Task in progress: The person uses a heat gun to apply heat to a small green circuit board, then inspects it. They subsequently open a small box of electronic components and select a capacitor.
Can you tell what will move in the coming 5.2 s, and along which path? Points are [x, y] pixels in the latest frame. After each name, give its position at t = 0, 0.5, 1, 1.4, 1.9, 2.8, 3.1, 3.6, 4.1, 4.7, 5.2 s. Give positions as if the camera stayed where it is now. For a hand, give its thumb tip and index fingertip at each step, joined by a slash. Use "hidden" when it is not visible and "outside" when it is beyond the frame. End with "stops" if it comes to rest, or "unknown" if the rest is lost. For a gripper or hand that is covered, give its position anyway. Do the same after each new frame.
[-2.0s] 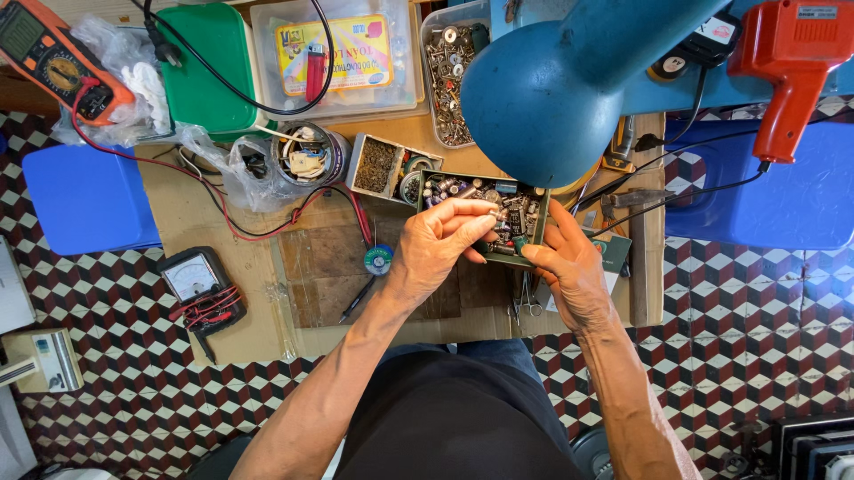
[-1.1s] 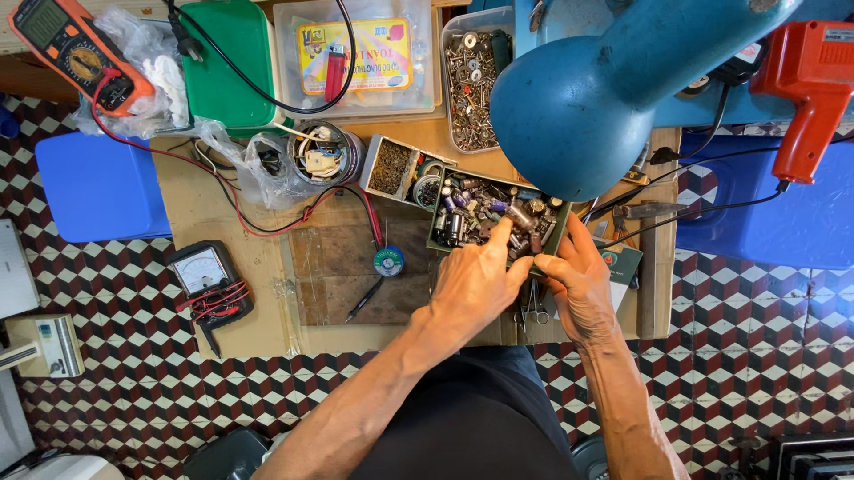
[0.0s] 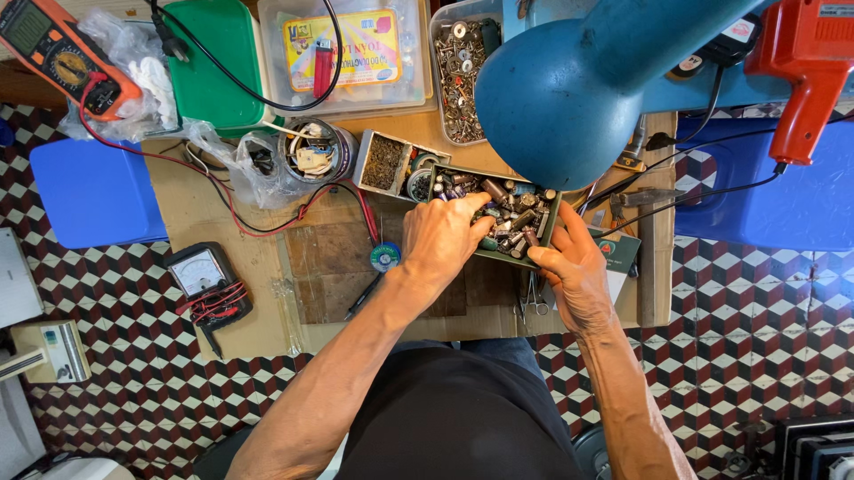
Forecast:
left hand: [491, 219]/[489, 198] [495, 221]/[482, 214] [485, 216]/[469, 212] [471, 215]/[471, 193] [475, 209]/[480, 185] [466, 192]/[481, 186] [469, 195]/[482, 184] [471, 197]/[485, 184] [471, 197]/[485, 183] [466, 224]/[479, 188] [437, 227]/[411, 178]

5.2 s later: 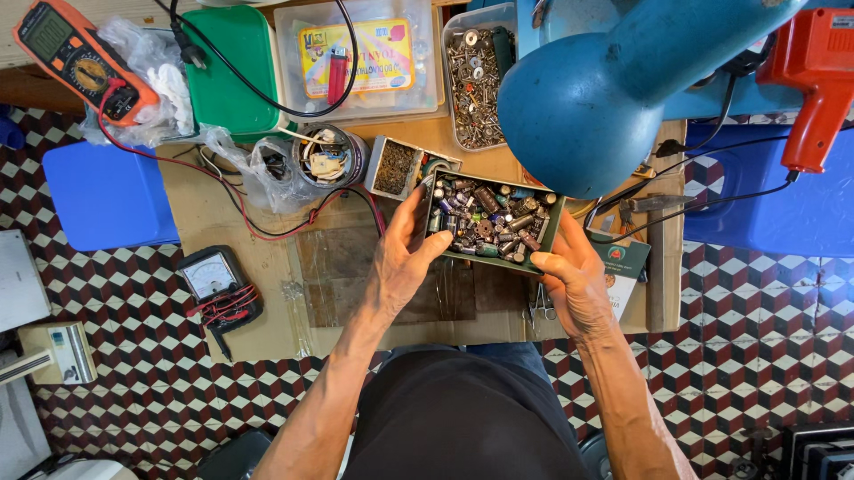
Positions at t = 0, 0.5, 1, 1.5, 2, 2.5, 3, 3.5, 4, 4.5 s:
dark green box of capacitors: [491, 220] [492, 228] [490, 235] [489, 240] [489, 244] [493, 240] [510, 234] [525, 199] [522, 213] [522, 213]
small dark purple capacitor: hidden hidden hidden hidden hidden [463, 228] [465, 214] [505, 198] [542, 193] [550, 207]
left hand: [447, 234]/[421, 186] [446, 224]/[425, 180] [439, 236]/[422, 197] [464, 233]/[444, 212] [470, 227]/[450, 214] [482, 228]/[474, 218] [491, 212]/[484, 209] [488, 200]/[504, 175] [515, 193]/[527, 180] [530, 207]/[544, 195]
right hand: [539, 259]/[546, 200] [535, 265]/[542, 209] [534, 268]/[533, 221] [528, 277]/[535, 228] [526, 281]/[542, 237] [522, 280]/[541, 241] [533, 273]/[547, 240] [527, 234]/[548, 214] [561, 222]/[573, 194] [567, 225]/[567, 207]

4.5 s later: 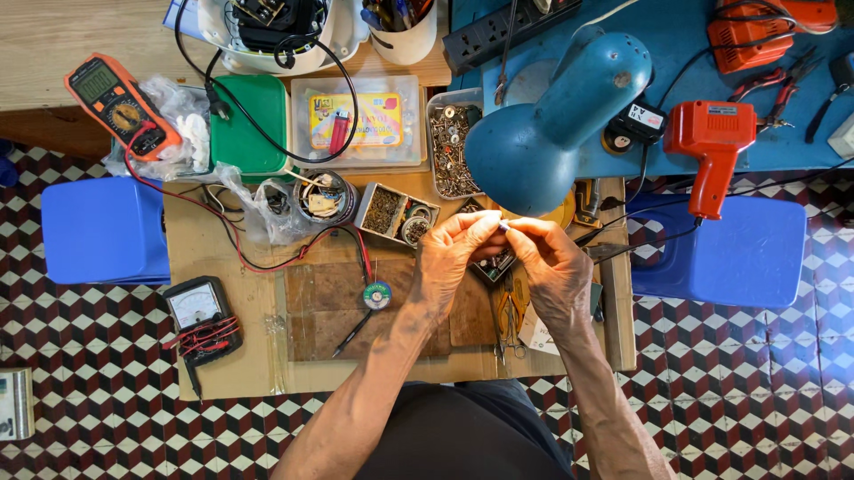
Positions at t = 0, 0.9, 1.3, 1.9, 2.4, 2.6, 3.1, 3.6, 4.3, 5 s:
small dark purple capacitor: [503, 224] [503, 227] [499, 228] [425, 302] hidden hidden hidden hidden hidden hidden
crumpled clear plastic bag: [272, 212] [272, 212] [272, 212] [272, 212] [272, 212] [272, 212] [291, 217] [303, 232] [413, 178] [413, 178]
left hand: [488, 223]/[499, 217] [486, 228]/[497, 217] [484, 229]/[495, 217] [426, 310]/[421, 296] [412, 300]/[407, 297] [392, 310]/[385, 302] [231, 203]/[213, 206] [211, 248]/[223, 251] [317, 244]/[358, 246] [727, 469]/outside
right hand: [515, 236]/[515, 224] [511, 238]/[514, 229] [506, 238]/[508, 227] [491, 290]/[494, 278] [437, 310]/[435, 294] [422, 299]/[412, 296] [337, 266]/[332, 270] [263, 229]/[261, 228] [322, 282]/[328, 257] outside

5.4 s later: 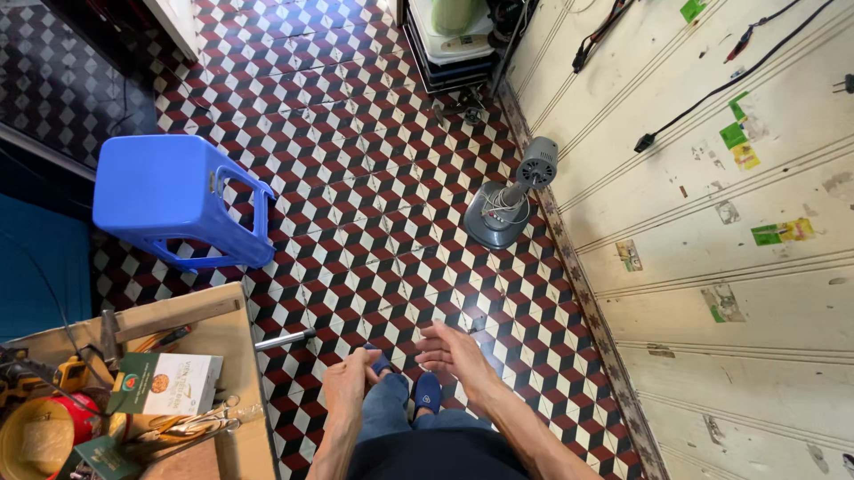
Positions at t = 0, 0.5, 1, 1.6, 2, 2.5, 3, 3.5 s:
gray fan body with base and motor: [511, 197] [511, 197] [501, 229] [517, 241] [480, 249] [419, 349] outside outside
left hand: [364, 354]/[377, 363] [440, 254]/[443, 264] [458, 290]/[459, 304] [469, 323]/[468, 335] [463, 294]/[470, 304] [399, 355]/[413, 347] outside outside
right hand: [440, 322]/[422, 334] [545, 233]/[531, 249] [530, 177]/[567, 186] [519, 192]/[554, 189] [509, 235]/[524, 190] [487, 312]/[445, 267] outside outside

